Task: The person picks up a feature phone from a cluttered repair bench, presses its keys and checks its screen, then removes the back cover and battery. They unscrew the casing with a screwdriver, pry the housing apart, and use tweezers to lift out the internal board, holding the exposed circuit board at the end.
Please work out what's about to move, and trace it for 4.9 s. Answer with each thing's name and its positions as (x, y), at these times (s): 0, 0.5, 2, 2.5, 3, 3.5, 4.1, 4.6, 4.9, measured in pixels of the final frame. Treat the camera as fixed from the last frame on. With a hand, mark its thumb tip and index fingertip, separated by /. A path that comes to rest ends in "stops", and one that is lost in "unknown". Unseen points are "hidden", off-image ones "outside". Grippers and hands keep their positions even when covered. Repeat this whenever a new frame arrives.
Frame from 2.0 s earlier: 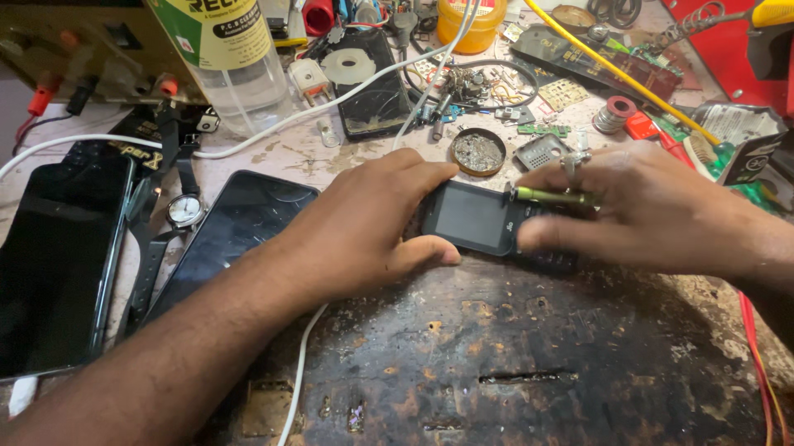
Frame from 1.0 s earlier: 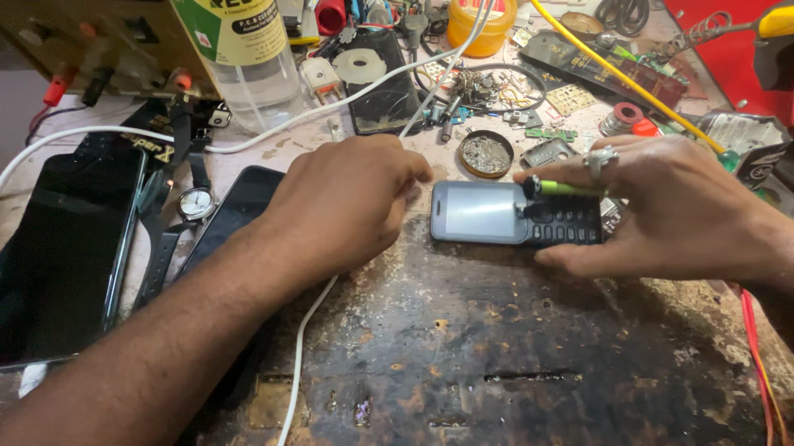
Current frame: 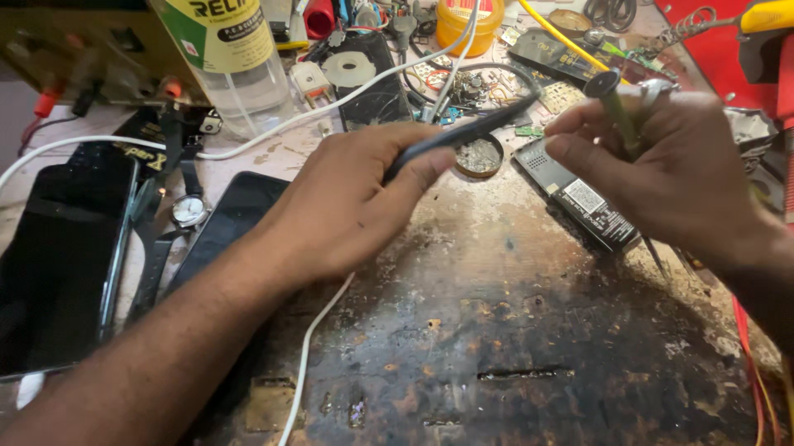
black feature phone: (469, 129) (425, 100) (408, 85) (468, 160) (486, 208) (489, 181) (494, 173) (501, 171) (490, 181)
green screwdriver: (625, 130) (485, 189) (451, 233) (588, 155) (615, 165) (604, 150) (592, 156) (612, 146) (606, 127)
left hand: (444, 155)/(437, 166) (414, 115)/(398, 166) (395, 93)/(398, 144) (448, 165)/(437, 204) (456, 189)/(473, 201) (411, 156)/(441, 146) (417, 142)/(454, 122) (436, 156)/(452, 140) (432, 171)/(438, 153)
right hand: (559, 144)/(566, 136) (456, 210)/(493, 200) (431, 254)/(429, 231) (555, 167)/(570, 165) (582, 177)/(548, 165) (577, 173)/(560, 168) (569, 172)/(554, 169) (583, 165)/(565, 155) (602, 145)/(574, 145)

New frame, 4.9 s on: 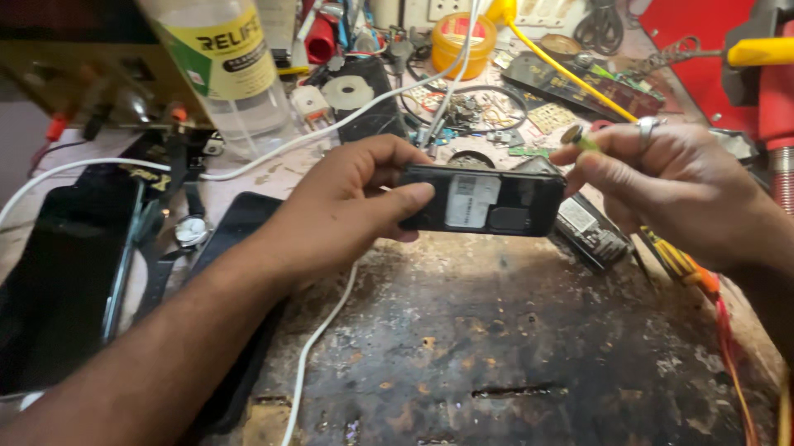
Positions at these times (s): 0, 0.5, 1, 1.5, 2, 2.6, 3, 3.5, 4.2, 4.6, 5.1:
black feature phone: (481, 202) (452, 190) (406, 134) (408, 130) (484, 216) (473, 203) (478, 223) (474, 215) (472, 217) (472, 218) (474, 210)
green screwdriver: (593, 149) (616, 227) (570, 270) (554, 243) (611, 161) (594, 183) (585, 189) (734, 116) (709, 196) (689, 201) (677, 235)
left hand: (426, 193)/(432, 175) (398, 172)/(409, 163) (353, 118)/(361, 111) (356, 116)/(364, 111) (422, 190)/(435, 182) (407, 179)/(421, 175) (473, 276)/(477, 191) (468, 251)/(472, 200) (464, 253)/(466, 203) (463, 253)/(463, 207) (468, 234)/(458, 225)
right hand: (589, 166)/(563, 165) (577, 271)/(575, 259) (557, 303)/(549, 282) (555, 258)/(551, 244) (593, 177)/(568, 176) (575, 213)/(555, 190) (571, 215)/(539, 186) (766, 90)/(695, 142) (627, 214)/(610, 203) (616, 218)/(599, 205) (585, 229)/(582, 208)

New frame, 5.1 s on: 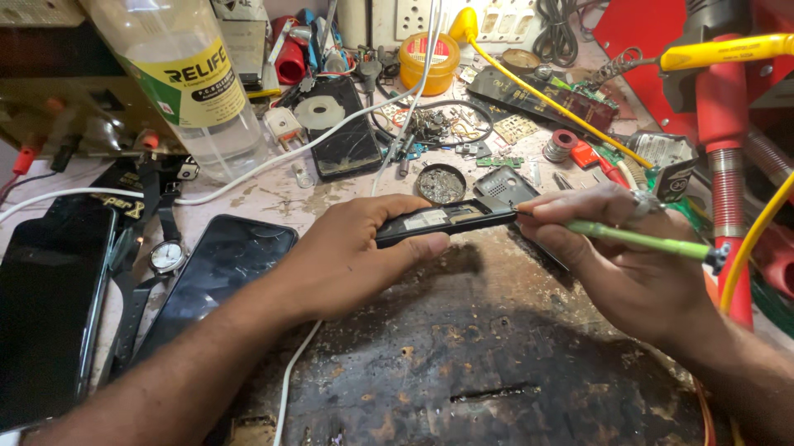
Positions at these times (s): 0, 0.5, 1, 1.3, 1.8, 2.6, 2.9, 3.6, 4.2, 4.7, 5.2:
black feature phone: (444, 222) (453, 220) (451, 249) (448, 254) (444, 262) (445, 269) (440, 269) (434, 262) (453, 277) (451, 270) (450, 290)
green screwdriver: (627, 237) (603, 193) (602, 180) (607, 183) (658, 143) (611, 166) hidden hidden (582, 210) stops
black metal tweezers: (563, 183) (563, 183) (563, 183) (563, 183) (563, 183) (563, 183) (563, 183) (563, 183) (563, 183) (563, 183) (579, 204)
phone back cover with battery: (511, 196) (511, 196) (511, 196) (511, 196) (511, 196) (511, 196) (511, 196) (524, 225) (522, 217) stops
left hand: (438, 246)/(431, 236) (458, 254)/(423, 196) (446, 295)/(426, 216) (444, 302)/(430, 213) (441, 310)/(433, 222) (420, 284)/(432, 226) (416, 279)/(427, 224) (408, 308)/(405, 225) (408, 302)/(450, 230) (429, 286)/(421, 249) (427, 306)/(420, 272)
right hand: (547, 235)/(542, 216) (538, 195)/(534, 190) (542, 184)/(527, 181) (546, 186)/(528, 181) (600, 146)/(583, 162) (574, 189)/(586, 176) (544, 189)/(550, 178) (531, 188)/(525, 179) (550, 256)/(536, 229) (603, 232)/(612, 221) (605, 209)/(616, 213)

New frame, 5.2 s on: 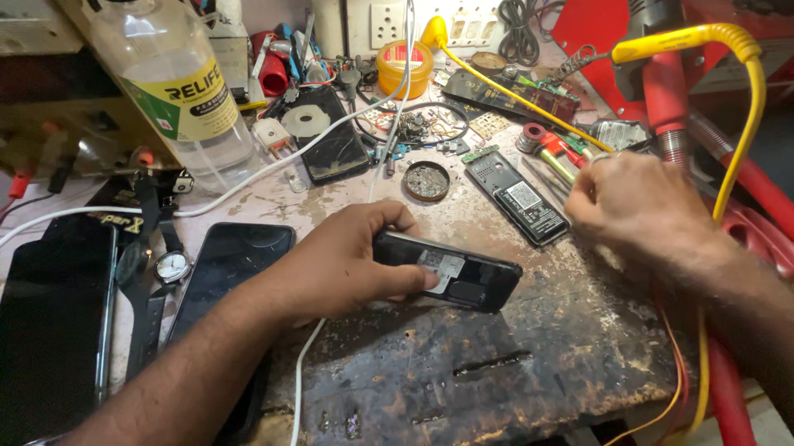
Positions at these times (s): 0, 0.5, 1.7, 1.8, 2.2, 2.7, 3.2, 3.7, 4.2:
black metal tweezers: (552, 186) (554, 158) (573, 287) (568, 282) (547, 275) (557, 202) (535, 297) (505, 272) (455, 248)
left hand: (428, 285)/(418, 257) (435, 283)/(432, 259) (432, 283)/(429, 264) (432, 283)/(429, 267) (431, 295)/(432, 272) (417, 326)/(432, 266) (417, 308)/(417, 252) (420, 315)/(421, 248) (421, 319)/(425, 246)
right hand: (575, 190)/(585, 194) (560, 190)/(558, 139) (516, 268)/(543, 249) (511, 270)/(541, 254) (503, 262)/(526, 243) (515, 232)/(521, 209) (491, 253)/(512, 225) (456, 258)/(460, 233) (440, 236)/(459, 215)

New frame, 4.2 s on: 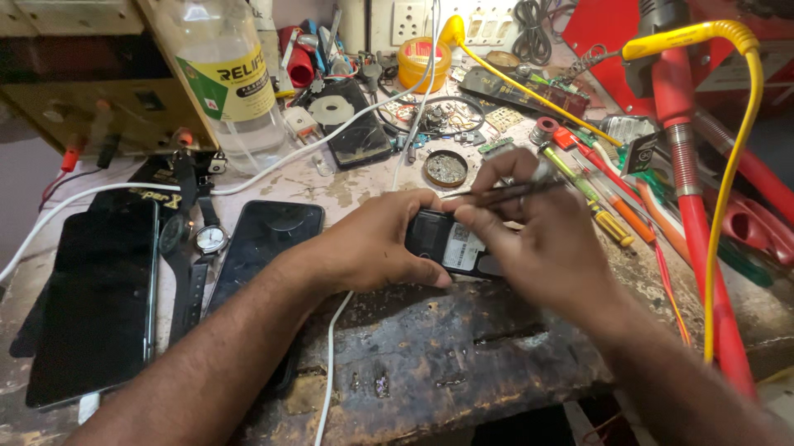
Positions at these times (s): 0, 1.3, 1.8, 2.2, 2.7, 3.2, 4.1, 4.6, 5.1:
black feature phone: (457, 245) (440, 229) (447, 232) (448, 235) (456, 241) (466, 269) (461, 253) (466, 257) (475, 264)
black metal tweezers: (502, 193) (619, 172) (613, 209) (585, 230) (572, 148) (591, 184) (624, 209) (602, 220) (572, 172)
left hand: (445, 288)/(448, 224) (481, 244)/(453, 189) (482, 247)/(453, 183) (485, 243)/(450, 187) (487, 255)/(447, 172) (485, 313)/(477, 206) (450, 289)/(451, 224) (465, 297)/(460, 226) (460, 300)/(482, 229)
right hand: (465, 211)/(484, 191) (554, 188)/(574, 167) (521, 197)/(565, 172) (501, 207)/(536, 192) (551, 169)/(549, 147) (534, 216)/(546, 189) (542, 228)/(568, 202) (533, 235)/(549, 212) (551, 208)/(536, 189)

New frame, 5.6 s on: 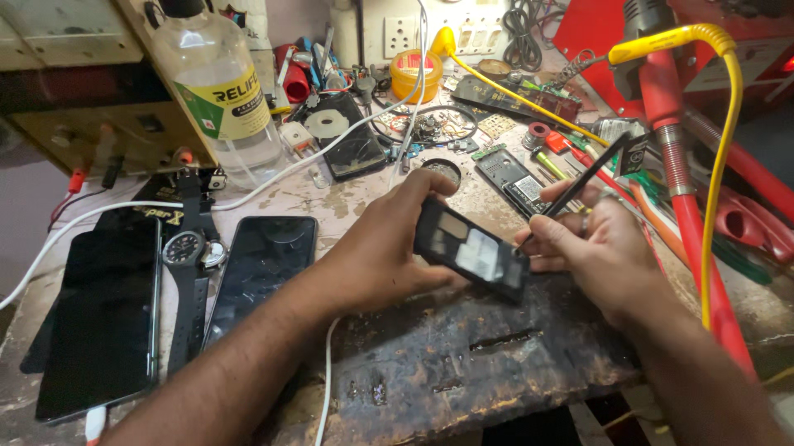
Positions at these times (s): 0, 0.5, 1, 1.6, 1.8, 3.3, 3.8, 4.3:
black feature phone: (471, 250) (494, 243) (486, 250) (481, 254) (483, 253) (499, 245) stops
black metal tweezers: (577, 186) (617, 187) (637, 184) (569, 176) (611, 162) (735, 174) (617, 219) (615, 257)
yellow soldering iron: (654, 42) (654, 42) (654, 42) (654, 42) (654, 42) (613, 86) (638, 61) (618, 81)
left hand: (454, 283)/(447, 190) (453, 287)/(466, 214) (457, 282)/(462, 218) (456, 290)/(455, 232) (456, 289)/(456, 232) (613, 129)/(644, 84) (608, 69)/(638, 41) (601, 131)/(628, 100)
right hand: (538, 221)/(541, 202) (560, 216)/(584, 192) (597, 188)/(608, 172) (528, 198)/(534, 178) (571, 176)/(575, 155) (697, 171)/(703, 154) (567, 228)/(558, 224) (551, 239)/(557, 226)

